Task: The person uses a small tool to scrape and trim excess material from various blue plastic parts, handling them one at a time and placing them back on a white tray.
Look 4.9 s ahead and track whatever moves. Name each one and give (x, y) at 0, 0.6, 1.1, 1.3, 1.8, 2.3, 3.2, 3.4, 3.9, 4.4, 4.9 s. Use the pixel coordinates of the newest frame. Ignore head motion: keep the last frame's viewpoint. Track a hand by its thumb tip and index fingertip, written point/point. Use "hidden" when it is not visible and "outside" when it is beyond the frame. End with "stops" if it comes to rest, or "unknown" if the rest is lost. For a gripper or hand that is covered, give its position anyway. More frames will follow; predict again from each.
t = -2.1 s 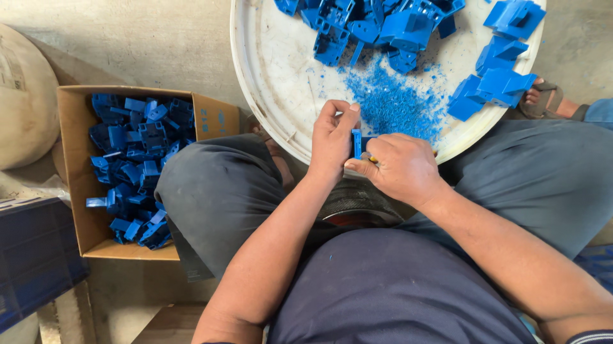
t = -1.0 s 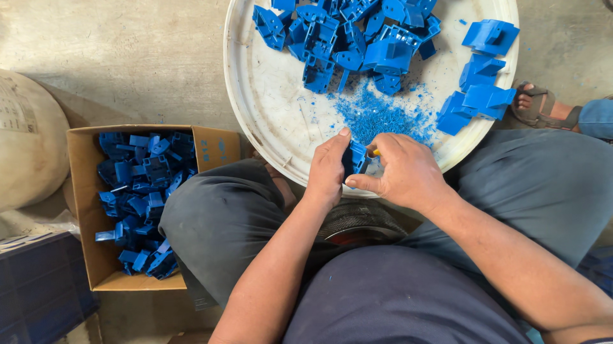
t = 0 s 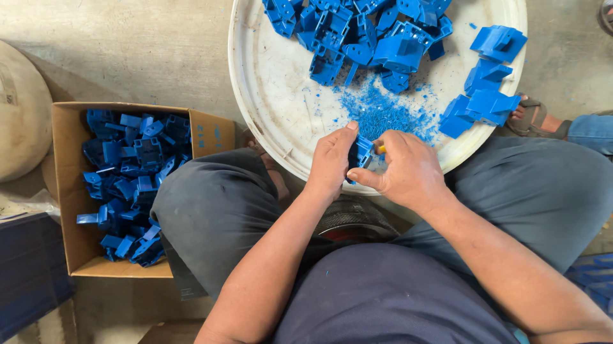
blue plastic housing part: (360, 153) (361, 152) (360, 153) (360, 151) (356, 147) (361, 138) (348, 154) (346, 154) (350, 156) stops
yellow utility knife: (381, 149) (375, 159) (375, 153) (373, 157) (378, 157) (378, 149) (365, 160) (362, 158) (372, 164) (375, 165) (392, 161)
left hand: (352, 124)/(357, 148) (356, 124)/(355, 149) (354, 122)/(357, 148) (355, 121)/(355, 148) (347, 117)/(350, 138) (353, 140)/(353, 139) (329, 117)/(340, 133) (334, 119)/(336, 131) (342, 121)/(338, 133) stops
right hand: (349, 179)/(382, 151) (347, 176)/(379, 160) (346, 176)/(379, 158) (347, 175)/(381, 165) (354, 163)/(374, 164) (355, 161)/(378, 158) (371, 155)/(368, 161) (369, 159)/(361, 156) (358, 169)/(359, 161) (358, 169)/(360, 160) (356, 171)/(360, 151)

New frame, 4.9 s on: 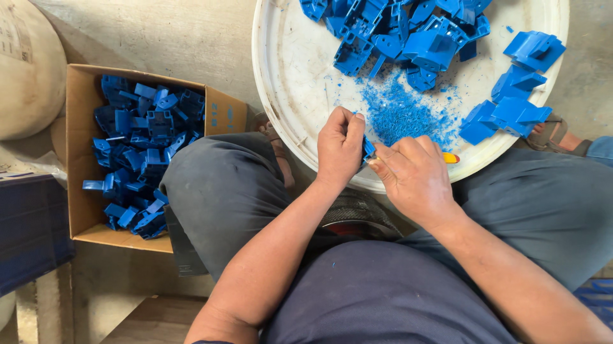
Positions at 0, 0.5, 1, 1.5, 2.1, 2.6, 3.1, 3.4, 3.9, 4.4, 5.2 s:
blue plastic housing part: (367, 149) (363, 148) (368, 144) (371, 148) (370, 149) (371, 144) (372, 147) (371, 145) (371, 146) (365, 141) (367, 136)
yellow utility knife: (407, 160) (402, 134) (399, 145) (391, 150) (387, 157) (383, 166) (386, 162) (387, 158) (387, 163) (390, 157) (391, 158)
left hand: (360, 116)/(356, 131) (355, 107)/(357, 122) (372, 111)/(367, 131) (379, 117)/(368, 137) (377, 117)/(369, 137) (375, 113)/(366, 135) (376, 112)/(367, 135) (374, 110)/(366, 134) (373, 109)/(367, 133) (351, 104)/(355, 124) (347, 105)/(357, 123)
right hand: (370, 166)/(375, 147) (401, 135)/(393, 127) (371, 167)/(388, 140) (363, 176)/(388, 149) (359, 179)/(387, 158) (359, 175)/(386, 168) (359, 177)/(388, 166) (360, 176)/(391, 163) (359, 174)/(390, 166) (362, 165)/(392, 165) (368, 154)/(385, 164)

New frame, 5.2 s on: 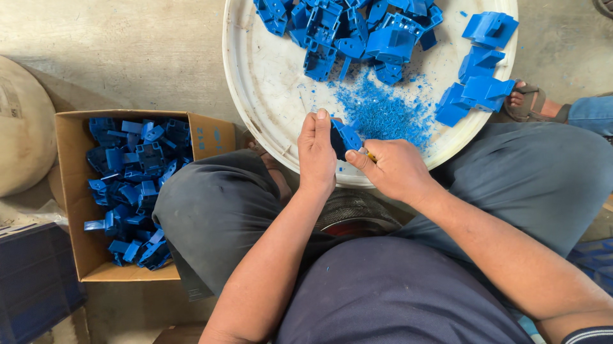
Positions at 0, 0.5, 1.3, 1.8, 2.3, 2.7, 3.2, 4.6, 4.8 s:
blue plastic housing part: (345, 140) (349, 151) (349, 151) (349, 156) (350, 158) (345, 153) (344, 147) stops
yellow utility knife: (371, 157) (374, 134) (362, 154) (370, 144) (365, 150) (363, 166) (364, 153) (367, 166) (369, 167)
left hand: (320, 113)/(333, 128) (340, 117)/(343, 134) (343, 118)/(343, 134) (346, 121)/(344, 137) (350, 123)/(348, 137) (339, 120)/(339, 135) (334, 111)/(335, 130) (343, 117)/(340, 134) (338, 116)/(338, 132)
right hand: (347, 156)/(367, 163) (373, 132)/(380, 134) (363, 153)/(371, 153) (370, 139)/(379, 139) (362, 150)/(375, 149) (362, 161)/(372, 160) (343, 170)/(358, 149) (343, 176)/(373, 177) (344, 176)/(372, 173)

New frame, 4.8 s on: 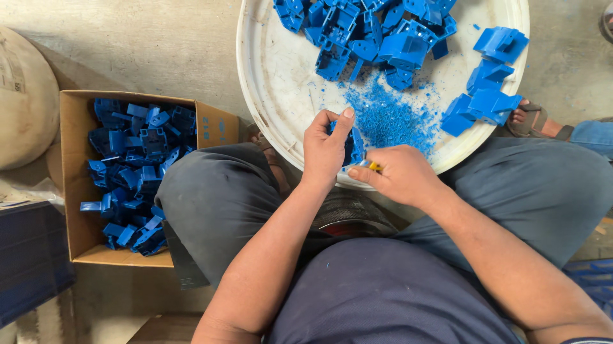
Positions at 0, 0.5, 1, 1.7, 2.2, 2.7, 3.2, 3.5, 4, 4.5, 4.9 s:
blue plastic housing part: (352, 145) (356, 139) (352, 149) (349, 144) (363, 149) (366, 120) (337, 110) (339, 120) (347, 127) (345, 128) (339, 123)
yellow utility knife: (374, 166) (390, 150) (374, 156) (374, 165) (377, 154) (394, 123) (373, 139) (359, 148) (344, 155) (344, 155) (356, 145)
left hand: (348, 114)/(347, 130) (351, 123)/(354, 111) (339, 108)/(345, 132) (331, 107)/(345, 123) (362, 130)/(357, 128) (367, 115)/(358, 106) (336, 85)/(333, 93) (340, 98)/(335, 100) (344, 110)/(341, 110) (343, 111)/(340, 111) (336, 105)/(334, 107)
right hand: (350, 174)/(377, 173) (366, 158)/(372, 150) (350, 174)/(379, 161) (349, 174)/(381, 174) (360, 159)/(372, 155) (385, 135)/(388, 115) (376, 145)/(362, 137) (363, 153)/(358, 162) (347, 161)/(338, 171) (347, 164)/(343, 165) (358, 157)/(350, 143)

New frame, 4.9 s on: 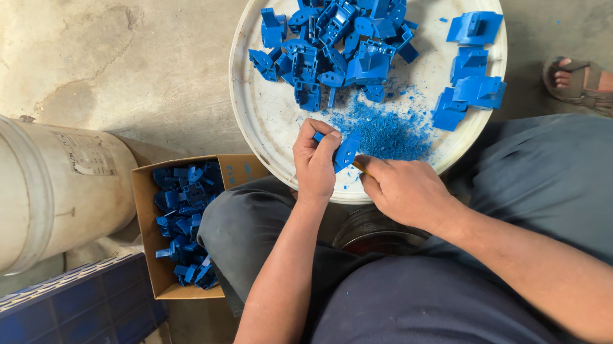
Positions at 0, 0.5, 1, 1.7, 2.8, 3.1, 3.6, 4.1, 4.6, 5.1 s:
blue plastic housing part: (342, 150) (343, 148) (337, 152) (341, 157) (341, 150) (341, 151) (342, 150) (341, 151) (341, 151) (363, 140)
yellow utility knife: (361, 166) (359, 170) (365, 160) (357, 176) (361, 157) (356, 164) (358, 160) (361, 161) (379, 144) (400, 143)
left hand: (336, 134)/(333, 137) (340, 132)/(336, 130) (333, 132)/(331, 136) (332, 140)/(327, 148) (330, 136)/(327, 144) (329, 135)/(326, 144) (328, 135)/(327, 144) (327, 136)/(326, 144) (331, 132)/(327, 139) (333, 136)/(355, 121)
right hand: (364, 178)/(356, 165) (364, 182)/(364, 179) (368, 168)/(370, 178) (359, 181)/(353, 189) (369, 172)/(361, 158) (366, 178)/(360, 163) (366, 177)/(358, 159) (365, 176)/(359, 159) (376, 157)/(374, 149) (386, 145)/(391, 159)

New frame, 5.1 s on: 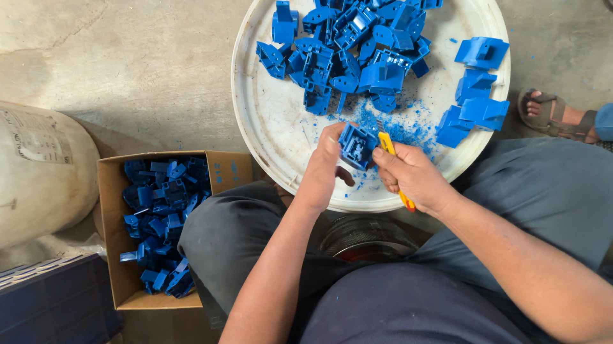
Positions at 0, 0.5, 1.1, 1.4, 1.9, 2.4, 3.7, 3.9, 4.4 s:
blue plastic housing part: (357, 147) (346, 157) (348, 164) (348, 166) (348, 162) (346, 160) (348, 162) stops
yellow utility knife: (390, 153) (387, 157) (371, 172) (370, 174) (367, 170) (368, 167) (372, 167) (373, 165) (371, 161)
left hand: (332, 139)/(352, 128) (375, 182)/(357, 143) (363, 188)/(361, 152) (364, 191)/(363, 159) (378, 184)/(361, 153) (378, 180)/(360, 150) (380, 182)/(363, 152) (383, 181)/(362, 149) (388, 178)/(357, 147)
right hand: (377, 154)/(380, 168) (380, 163)/(375, 152) (369, 181)/(372, 170) (368, 182)/(373, 171) (378, 177)/(370, 164) (379, 176)/(372, 162) (375, 175)/(373, 163) (378, 174)/(373, 162) (377, 171)/(371, 157)

